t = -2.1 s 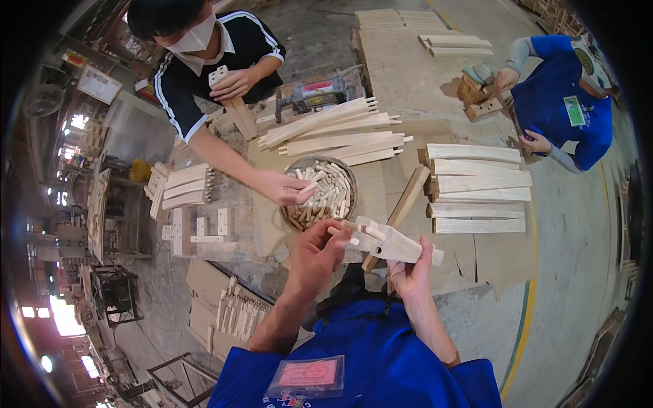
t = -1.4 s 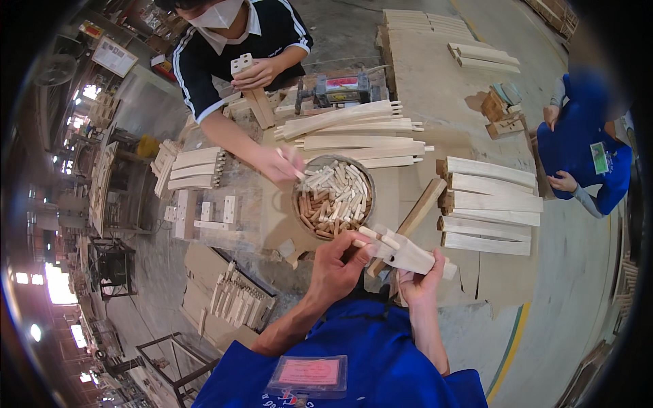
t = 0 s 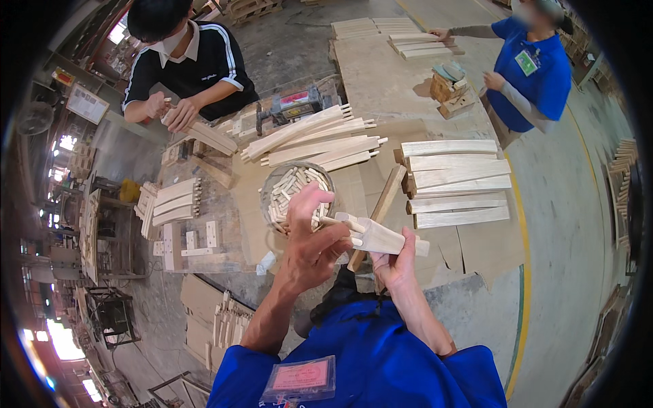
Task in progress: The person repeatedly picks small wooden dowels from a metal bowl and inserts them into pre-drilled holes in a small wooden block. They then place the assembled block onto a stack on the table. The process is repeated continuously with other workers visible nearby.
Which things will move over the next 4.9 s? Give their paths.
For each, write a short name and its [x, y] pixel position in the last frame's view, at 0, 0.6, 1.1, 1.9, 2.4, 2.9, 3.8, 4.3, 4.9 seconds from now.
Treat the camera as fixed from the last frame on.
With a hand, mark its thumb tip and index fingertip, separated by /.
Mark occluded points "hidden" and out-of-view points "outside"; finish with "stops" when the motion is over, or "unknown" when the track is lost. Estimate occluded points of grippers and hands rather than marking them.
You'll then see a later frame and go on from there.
wooden striking stick: [380, 212] [385, 199] [348, 217] [373, 221] [374, 217] [365, 219] stops
pair of curved drilled wooden blocks: [380, 238] [448, 228] [470, 219] [446, 72] [308, 151] [312, 146] stops
pair of curved drilled wooden blocks: [461, 209] [461, 209] [461, 209] [461, 209] [461, 209] [455, 206] [444, 231] [436, 235] [399, 249]
small wooden dowel: [355, 242] [438, 235] [453, 213] hidden hidden hidden hidden hidden hidden
left hand: [351, 244]/[344, 234] [384, 238]/[373, 221] [360, 226]/[355, 215] [358, 261]/[351, 246] [359, 260]/[359, 242] [297, 224]/[292, 214] [287, 198]/[290, 194] [323, 206]/[320, 196] [314, 210]/[321, 200]
right hand: [408, 226]/[387, 227] [480, 227]/[461, 221] [492, 219]/[477, 215] [439, 118]/[447, 92] [332, 158]/[316, 137] [439, 221]/[430, 204] [417, 254]/[407, 225] [412, 257]/[404, 231] [390, 270]/[386, 234]

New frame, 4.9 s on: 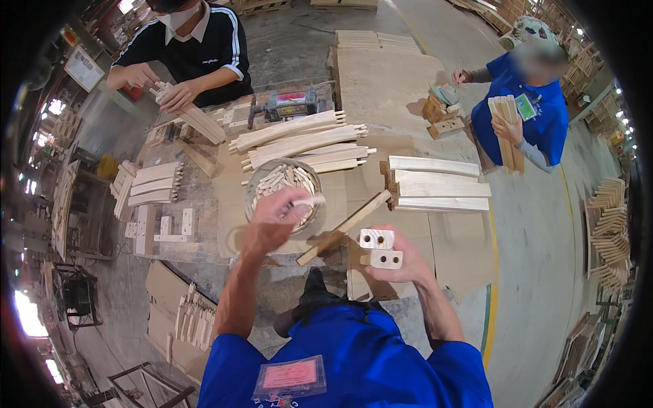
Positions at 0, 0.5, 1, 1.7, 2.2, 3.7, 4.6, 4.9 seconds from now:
pair of curved drilled wooden blocks: [382, 252] [361, 259] [361, 253] [360, 244] [359, 248] [356, 245] [368, 237] [362, 234]
small wooden dowel: [307, 201] hidden hidden [353, 233] [365, 240] [359, 232] [380, 221] [371, 212]
small wooden dowel: hidden hidden hidden [312, 202] [347, 225] [346, 227] [366, 214] [358, 205]
small wooden dowel: hidden hidden hidden hidden hidden [340, 246] [360, 227] [353, 219]
left hand: [301, 206]/[308, 197] [347, 254]/[354, 248] [350, 274]/[359, 263] [309, 205]/[316, 199] [351, 233]/[350, 223] [344, 247]/[345, 244] [280, 200]/[283, 198] [269, 201]/[268, 184]
right hand: [368, 273]/[367, 237] [346, 275]/[346, 237] [347, 280]/[350, 247] [343, 264]/[354, 229] [343, 269]/[351, 232] [335, 262]/[351, 228] [346, 250]/[367, 218] [340, 248]/[359, 215]

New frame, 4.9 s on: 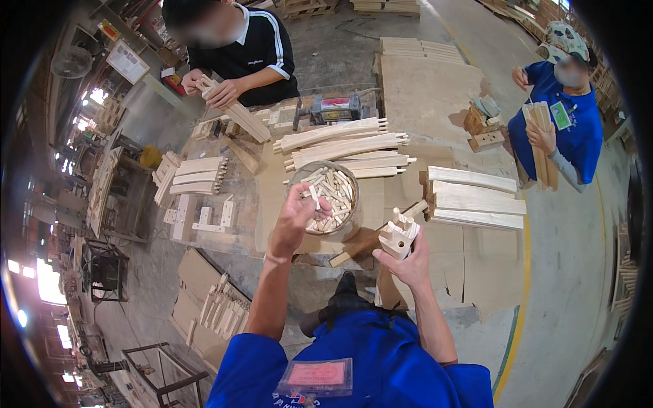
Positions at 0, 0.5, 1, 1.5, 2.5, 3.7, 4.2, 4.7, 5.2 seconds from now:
wooden striking stick: [375, 236] [375, 236] [375, 236] [375, 236] [375, 236] [392, 226] [407, 196] [391, 218] [387, 225]
pair of curved drilled wooden blocks: [397, 241] [386, 234] [409, 226] [420, 235] [384, 233] [453, 243] [433, 233] [476, 264] [450, 272]
small wooden dowel: [409, 221] [391, 216] [425, 206] [442, 216] hidden hidden hidden hidden hidden
small wooden dowel: [397, 213] [380, 209] [411, 197] [431, 206] hidden hidden hidden hidden hidden
small wooden dowel: [391, 226] [372, 224] [404, 211] [422, 220] hidden hidden hidden hidden hidden
small wooden dowel: [314, 197] [354, 206] [313, 203] hidden hidden hidden hidden hidden hidden
small wooden dowel: hidden hidden hidden hidden [375, 234] [456, 243] hidden hidden hidden
left hand: [314, 200]/[315, 184] [358, 211]/[358, 206] [319, 207]/[318, 209] [311, 224]/[310, 220] [366, 238]/[376, 228] [372, 253]/[370, 241] [327, 199]/[336, 173] [368, 253]/[360, 225] [345, 203]/[345, 195]
right hand: [375, 253]/[398, 224] [368, 248]/[390, 219] [386, 238]/[411, 211] [398, 243]/[422, 221] [362, 246]/[386, 217] [424, 247]/[451, 225] [409, 238]/[434, 214] [514, 264]/[510, 240] [466, 260]/[453, 249]

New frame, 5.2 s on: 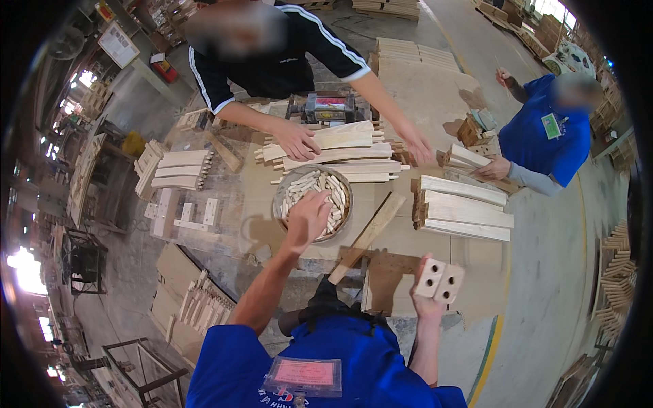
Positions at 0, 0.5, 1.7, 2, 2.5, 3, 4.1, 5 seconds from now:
pair of curved drilled wooden blocks: [438, 282] [388, 264] [373, 256] [376, 264] [368, 268] [371, 261] [371, 266] [384, 241]
small wooden dowel: hidden hidden [365, 254] [360, 260] [356, 266] [370, 253] [355, 267] [389, 226]
small wooden dowel: hidden hidden hidden hidden hidden [326, 207] [350, 251] [366, 221]
left hand: [333, 208]/[333, 200] [322, 195]/[318, 191] [351, 257]/[362, 249] [344, 274]/[360, 266] [337, 230]/[343, 223] [324, 213]/[324, 207] [342, 257]/[345, 253] [318, 191]/[312, 191]
right hand: [454, 270]/[441, 259] [417, 246]/[392, 241] [396, 242]/[373, 240] [391, 247]/[369, 247] [396, 249]/[371, 248] [406, 246]/[380, 240] [396, 244]/[369, 244] [416, 235]/[390, 224]

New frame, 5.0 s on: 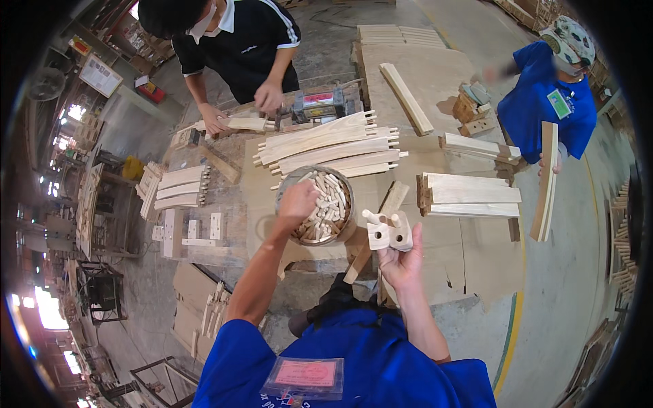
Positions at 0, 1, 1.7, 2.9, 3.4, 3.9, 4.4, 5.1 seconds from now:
wooden striking stick: [371, 239] [371, 239] [371, 239] [371, 239] [371, 239] [371, 239] [371, 239] [298, 182]
pair of curved drilled wooden blocks: [391, 234] [377, 244] [384, 231] [387, 227] [386, 232] [388, 235] [405, 243] [498, 280]
small wooden dowel: [394, 218] [350, 243] [394, 219] [374, 207] [358, 212] hidden hidden hidden
small wooden dowel: [370, 216] [326, 242] [370, 216] [354, 204] [336, 209] hidden hidden hidden
small wooden dowel: hidden [342, 252] [375, 229] [357, 219] hidden hidden hidden hidden
small wooden dowel: hidden hidden hidden [300, 186] [369, 234] [372, 238] [390, 250] hidden
left hand: [318, 192]/[312, 192] [337, 256]/[339, 251] [312, 197]/[307, 196] [291, 183]/[290, 186] [361, 231]/[354, 222] [364, 237]/[359, 231] [361, 234]/[352, 212] [384, 269]/[379, 246]
right hand: [422, 224]/[395, 216] [399, 230]/[375, 230] [419, 224]/[391, 216] [418, 221]/[387, 214] [411, 220]/[379, 216] [410, 223]/[382, 219] [431, 233]/[400, 226] [507, 280]/[494, 266]

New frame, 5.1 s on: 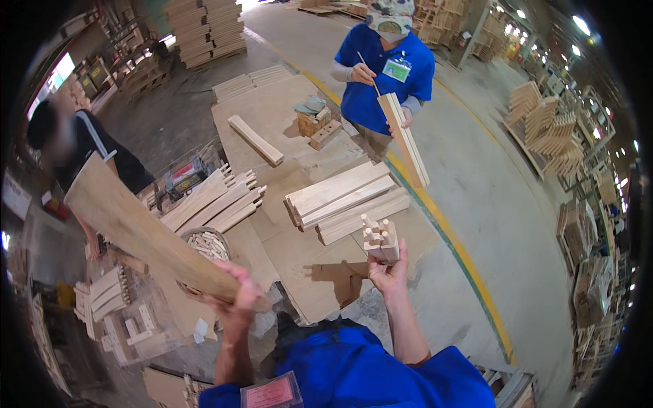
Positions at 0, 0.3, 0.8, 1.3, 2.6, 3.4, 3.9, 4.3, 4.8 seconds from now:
wooden striking stick: [158, 243] [230, 216] [257, 238] [141, 300] [245, 242] stops
pair of curved drilled wooden blocks: [382, 243] [369, 237] [313, 234] [184, 207] [199, 218] stops
pair of curved drilled wooden blocks: [362, 216] [362, 216] [362, 216] [362, 216] [294, 259] [259, 273] [261, 266] [262, 260] [264, 253]
small wooden dowel: hidden hidden hidden hidden hidden [243, 259] [256, 250] [265, 245] [274, 239]
left hand: [263, 286]/[252, 271] [281, 300]/[269, 281] [242, 301]/[231, 279] [188, 332]/[180, 331] [209, 266]/[206, 267] [242, 261]/[242, 254] [262, 276]/[261, 261] [266, 266]/[265, 253] [204, 254]/[203, 254]
right hand: [401, 238]/[383, 234] [392, 230]/[373, 228] [344, 200]/[325, 199] [223, 197]/[219, 187] [308, 272]/[294, 244] [260, 295]/[254, 260] [265, 292]/[258, 258] [269, 287]/[261, 258] [264, 281]/[261, 246]

